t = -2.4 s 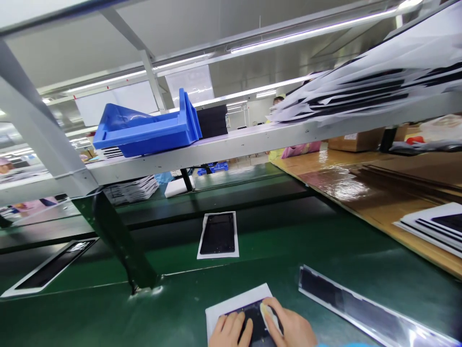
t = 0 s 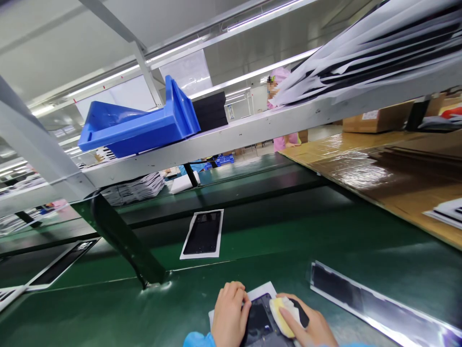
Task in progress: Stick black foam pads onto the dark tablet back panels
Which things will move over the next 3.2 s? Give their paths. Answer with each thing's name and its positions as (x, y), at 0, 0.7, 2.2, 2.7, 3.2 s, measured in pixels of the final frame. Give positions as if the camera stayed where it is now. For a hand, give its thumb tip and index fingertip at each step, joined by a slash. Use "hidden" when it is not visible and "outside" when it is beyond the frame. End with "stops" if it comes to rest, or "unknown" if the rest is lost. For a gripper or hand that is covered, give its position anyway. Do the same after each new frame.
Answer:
dark tablet back panel on white sheet: (258, 330) (258, 330) (253, 277) (243, 269) (261, 225)
yellow and white pressing pad: (286, 315) (285, 316) hidden hidden (298, 297)
left hand: (244, 299)/(248, 305) (243, 298)/(245, 306) (240, 280)/(228, 260) (255, 306)/(253, 292) (247, 228)/(249, 231)

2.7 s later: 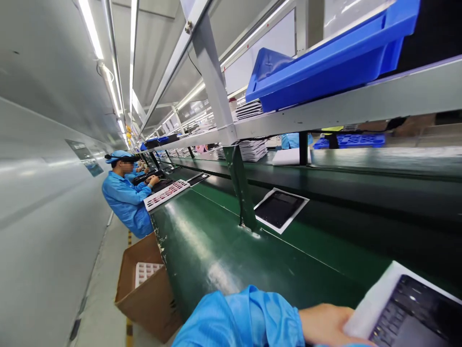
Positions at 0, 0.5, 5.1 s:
dark tablet back panel on white sheet: (426, 323) outside (383, 256)
left hand: outside/(375, 337) (402, 258)/(400, 264) unknown

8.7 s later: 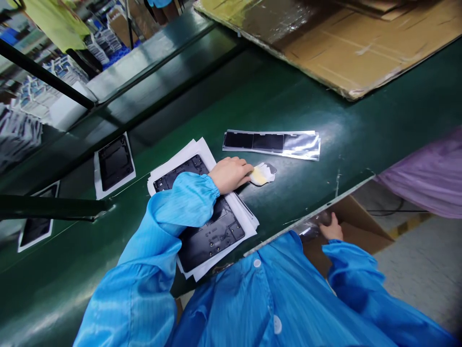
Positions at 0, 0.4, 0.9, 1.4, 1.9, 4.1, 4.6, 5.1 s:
yellow and white pressing pad: (263, 173) (263, 173) (256, 176) (276, 181) (332, 168) hidden hidden hidden
shiny strip of black foam pads: (271, 144) (271, 144) (271, 144) (278, 142) (274, 144) hidden (262, 148) (262, 148)
black foam pad: hidden hidden hidden hidden hidden (263, 169) (188, 161) (184, 170)
left hand: (249, 178)/(250, 173) (247, 176)/(248, 170) (247, 170)/(249, 163) (277, 158)/(285, 131) (277, 156)/(280, 140) (258, 156)/(258, 158) (173, 160)/(174, 164) (167, 171)/(170, 170)
right hand: (325, 207)/(331, 202) (391, 196)/(396, 177) (252, 186)/(257, 166) (274, 180)/(276, 175) (337, 160)/(328, 164) unknown

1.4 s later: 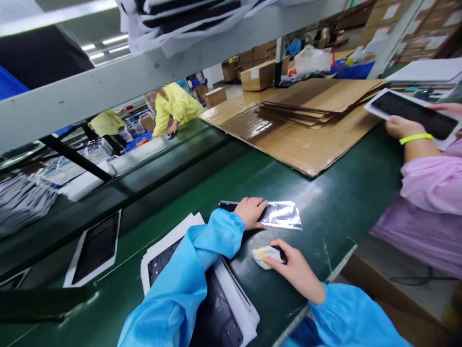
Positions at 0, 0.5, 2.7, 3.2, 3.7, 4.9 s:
yellow and white pressing pad: (268, 256) (311, 244) hidden hidden hidden (195, 239)
shiny strip of black foam pads: (263, 213) (261, 214) hidden (251, 219) stops
black foam pad: hidden hidden (252, 245) (185, 240) (180, 246) (177, 255)
left hand: (266, 229)/(267, 204) (266, 226)/(265, 211) (246, 233)/(247, 233) (171, 240)/(171, 242) (163, 250)/(167, 247) (166, 256)/(169, 253)
right hand: (265, 256)/(267, 249) (310, 238)/(307, 239) unknown

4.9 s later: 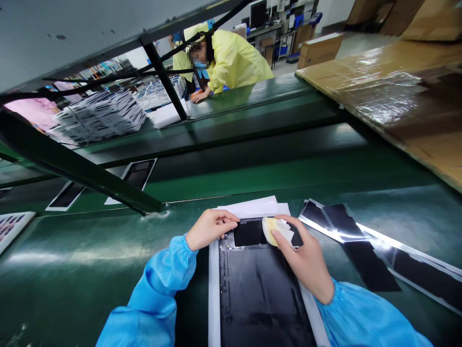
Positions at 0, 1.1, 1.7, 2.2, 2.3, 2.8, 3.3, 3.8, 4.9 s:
yellow and white pressing pad: (279, 231) (280, 233) (279, 234) (279, 234) (278, 235) (278, 235) (278, 234) (278, 234) (296, 228)
left hand: (238, 226)/(239, 223) (239, 225)/(238, 224) (236, 225)/(240, 223) (237, 226)/(239, 223) (237, 226)/(239, 223) (237, 226)/(239, 224) (240, 230)/(238, 224) (239, 248)/(243, 235) (253, 258)/(256, 241)
right hand: (276, 230)/(274, 220) (276, 230)/(275, 222) (274, 232)/(273, 225) (274, 234)/(274, 226) (273, 233)/(274, 225) (273, 233)/(275, 226) (273, 233)/(274, 226) (273, 232)/(273, 224) (293, 225)/(293, 216)

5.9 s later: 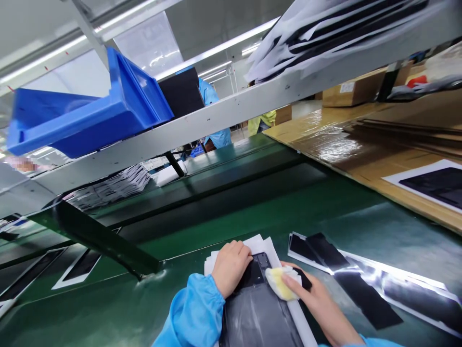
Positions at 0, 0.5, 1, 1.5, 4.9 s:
dark tablet back panel on white sheet: (256, 313) (256, 313) (281, 284) (229, 207) (189, 226)
yellow and white pressing pad: (284, 281) (287, 288) (316, 262) (317, 258) hidden
black foam pad: (251, 273) (251, 273) (279, 237) (222, 194) hidden
left hand: (250, 255)/(247, 257) (259, 246)/(256, 249) (252, 266)/(251, 245) (218, 194)/(215, 193) (278, 298)/(281, 285)
right hand: (285, 268)/(277, 263) (284, 276)/(278, 270) (312, 259)/(306, 253) (318, 254)/(313, 244) unknown

